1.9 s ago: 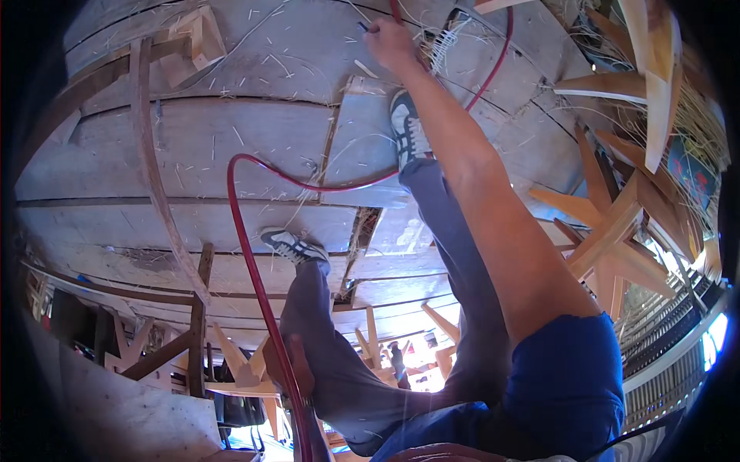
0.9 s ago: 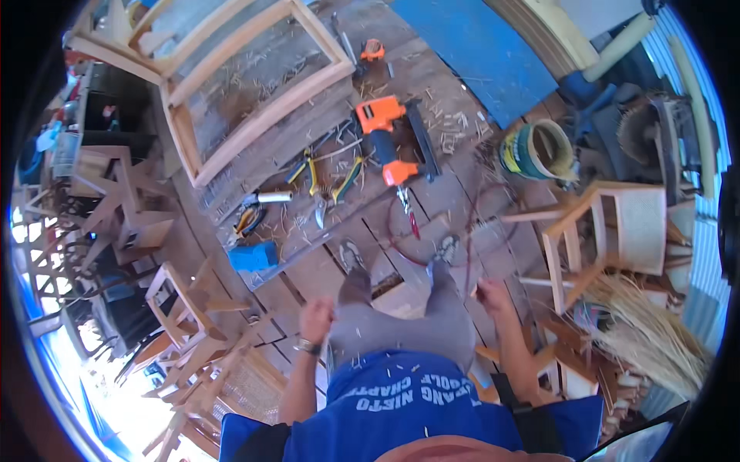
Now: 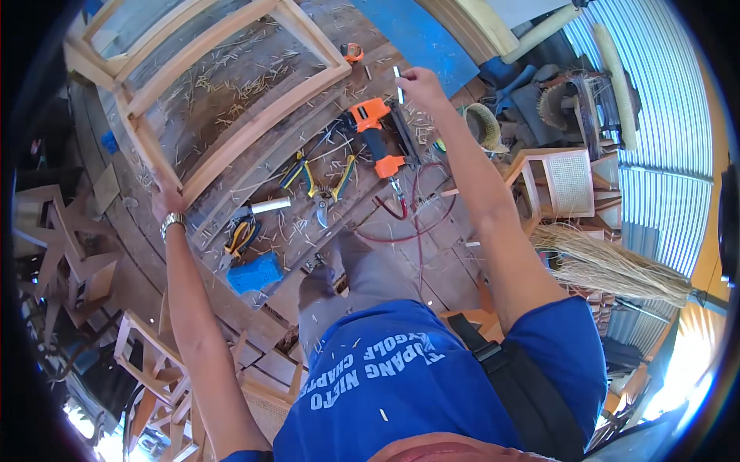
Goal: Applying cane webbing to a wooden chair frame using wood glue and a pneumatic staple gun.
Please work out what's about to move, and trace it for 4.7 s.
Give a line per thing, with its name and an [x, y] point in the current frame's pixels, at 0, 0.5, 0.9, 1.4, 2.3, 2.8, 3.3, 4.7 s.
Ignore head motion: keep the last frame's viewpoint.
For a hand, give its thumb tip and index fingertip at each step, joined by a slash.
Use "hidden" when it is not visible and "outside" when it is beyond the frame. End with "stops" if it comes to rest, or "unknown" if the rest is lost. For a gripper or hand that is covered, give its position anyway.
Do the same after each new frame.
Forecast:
wooden chair frame: [197, 55] [193, 60] [188, 62] [179, 71] [175, 94] [187, 74] stops
short metal staple strip: [399, 84] [385, 60] [374, 42] [237, 102] stops
long metal staple strip: [368, 73] [363, 69] [377, 62] [260, 92] stops
dark metal staple strip: hidden hidden hidden hidden [362, 91] [281, 69] [270, 84] [262, 72]
left hand: [155, 167]/[160, 185] [154, 191]/[164, 209] [163, 182]/[171, 206] [159, 179]/[175, 200] [168, 219]/[149, 205] [262, 111]/[238, 125] [244, 117]/[232, 114] [165, 129]/[159, 128]
right hand: [396, 79]/[401, 80] [363, 74]/[370, 70] [370, 53]/[373, 52] [266, 63]/[262, 55] [369, 92]/[365, 83] [288, 75]/[286, 66] [279, 82]/[273, 76] [281, 71]/[291, 77]

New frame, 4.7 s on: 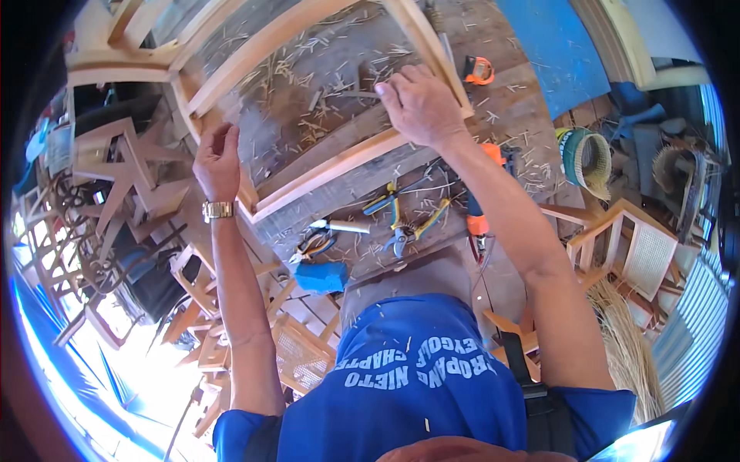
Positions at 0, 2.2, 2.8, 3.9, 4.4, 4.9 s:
wooden chair frame: [266, 40] [286, 32] [279, 31] [283, 37] [292, 41] [287, 49]
left hand: [235, 129]/[229, 124] [242, 140]/[233, 153] [237, 141]/[230, 152] [237, 142]/[227, 156] [234, 152]/[228, 171] [233, 156]/[226, 175]
right hand: [383, 86]/[396, 91] [374, 89]/[402, 75] [375, 81]/[405, 74] [413, 41]/[413, 45] outside outside

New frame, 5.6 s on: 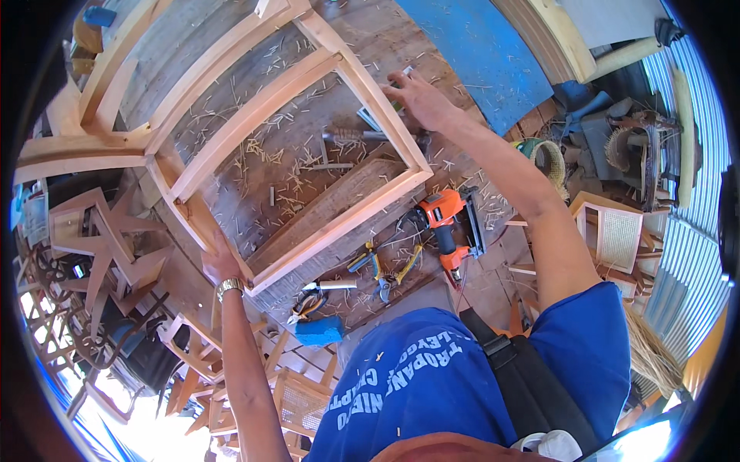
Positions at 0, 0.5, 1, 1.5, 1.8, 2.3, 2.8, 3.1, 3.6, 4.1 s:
hammer: [372, 136] [372, 136] [387, 137] [457, 155] [455, 155] [476, 189] [474, 147] [453, 170] [454, 160] [454, 160]
wooden chair frame: [254, 113] [249, 116] [251, 113] [247, 112] [256, 115] [251, 105] [280, 143] [257, 114] [249, 121] [251, 134]
left hand: [218, 228]/[213, 247] [218, 229]/[213, 249] [217, 230]/[213, 250] [218, 228]/[214, 251] [222, 229]/[217, 248] [224, 218]/[221, 229] [210, 221]/[204, 207] [227, 227]/[219, 239] [216, 225]/[217, 246] [217, 233]/[217, 257]
right hand: [407, 106]/[382, 88] [406, 112]/[393, 80] [428, 147]/[428, 136] [487, 168]/[486, 157] [481, 168]/[481, 160] [479, 203]/[485, 200] [477, 158]/[478, 145] [457, 192]/[462, 177] [378, 33]/[393, 22] outside

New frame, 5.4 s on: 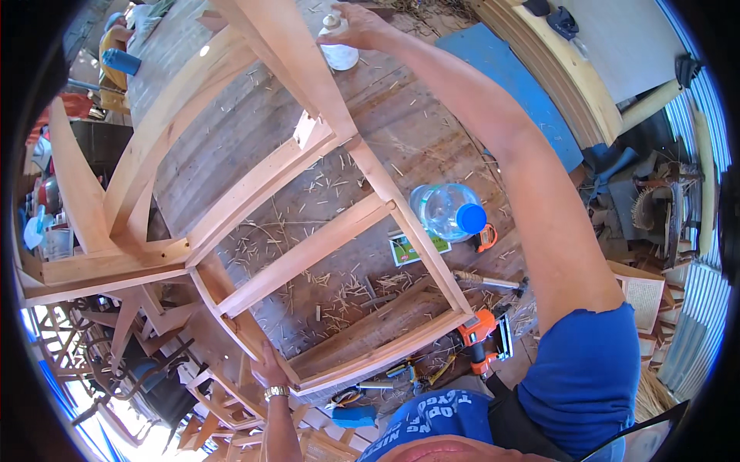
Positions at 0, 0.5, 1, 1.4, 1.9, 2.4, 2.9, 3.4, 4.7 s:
white glue bottle: [338, 44] [449, 78] [514, 308] [458, 421] [543, 409] [577, 421] [510, 384] [419, 239] [394, 155]
wooden chair frame: [306, 254] [299, 242] [291, 213] [283, 212] [284, 234] [288, 233] [287, 231] [288, 230] [286, 242]
left hand: [264, 343]/[264, 349] [265, 338]/[265, 345] [270, 312]/[261, 322] [265, 299]/[271, 308] [273, 310]/[273, 316] [273, 320]/[268, 319] [251, 325]/[264, 322] [248, 331]/[257, 320] [252, 332]/[265, 323]
right hand: [323, 42]/[328, 11] [477, 54]/[471, 52] [546, 296]/[512, 279] [473, 430]/[447, 407] [536, 423]/[556, 390] [598, 433]/[608, 389] [545, 381]/[545, 330] [404, 252]/[445, 187] [371, 154]/[433, 112]

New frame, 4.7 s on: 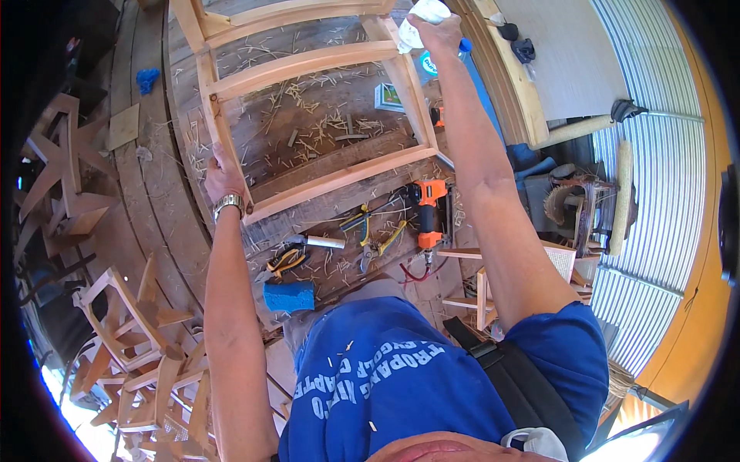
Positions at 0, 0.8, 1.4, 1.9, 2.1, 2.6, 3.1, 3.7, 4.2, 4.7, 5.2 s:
white glue bottle: [422, 23] [410, 24] [380, 26] [351, 32] [341, 32] [310, 29] [281, 36] [246, 47] [220, 61] [215, 77] [227, 89]
left hand: [216, 142]/[219, 158] [218, 140]/[220, 156] [218, 141]/[220, 155] [218, 140]/[223, 155] [220, 141]/[221, 155] [222, 140]/[223, 153] [221, 140]/[225, 152] [224, 139]/[230, 152] [226, 138]/[231, 152] [227, 137]/[240, 146] [225, 136]/[242, 141]
right hand: [409, 19]/[445, 19] [399, 18]/[427, 8] [367, 17]/[392, 2] [345, 18]/outside [332, 21]/outside [297, 26]/[326, 4] [265, 35]/[292, 9] [227, 45]/[252, 13] [202, 56]/[223, 23] [200, 66]/[210, 43] [211, 83]/[226, 58]

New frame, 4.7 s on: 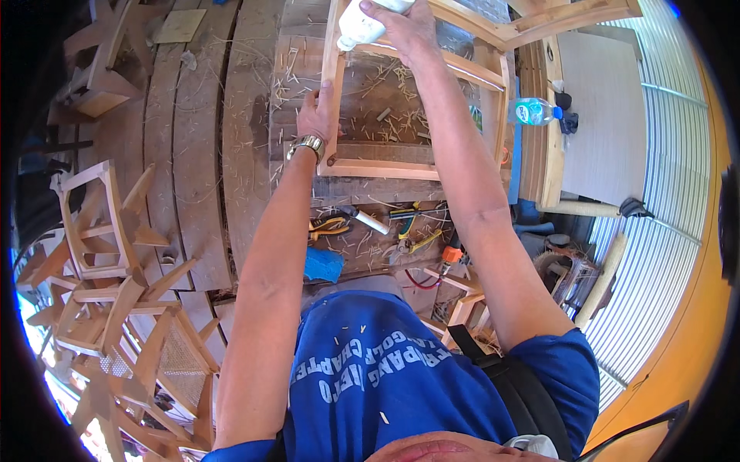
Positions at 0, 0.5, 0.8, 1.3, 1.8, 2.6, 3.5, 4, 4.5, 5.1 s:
white glue bottle: [368, 21] [376, 39] [378, 53] [378, 82] [368, 117] [422, 138] [484, 154] [505, 159] [520, 161] [522, 126]
left hand: [328, 81]/[324, 96] [328, 79]/[329, 92] [328, 79]/[334, 91] [332, 76]/[338, 91] [326, 75]/[332, 85] [324, 73]/[331, 91] [319, 71]/[328, 97] [310, 71]/[323, 100] [308, 69]/[320, 102] [304, 73]/[291, 95]
right hand: [365, 3]/outside [369, 24]/[388, 11] [370, 44]/[397, 34] [369, 76]/[393, 62] [358, 115]/[380, 95] [419, 132]/[440, 121] [483, 148]/[498, 143] [506, 154]/[519, 153] [518, 156]/[532, 155] [520, 123]/[535, 124]

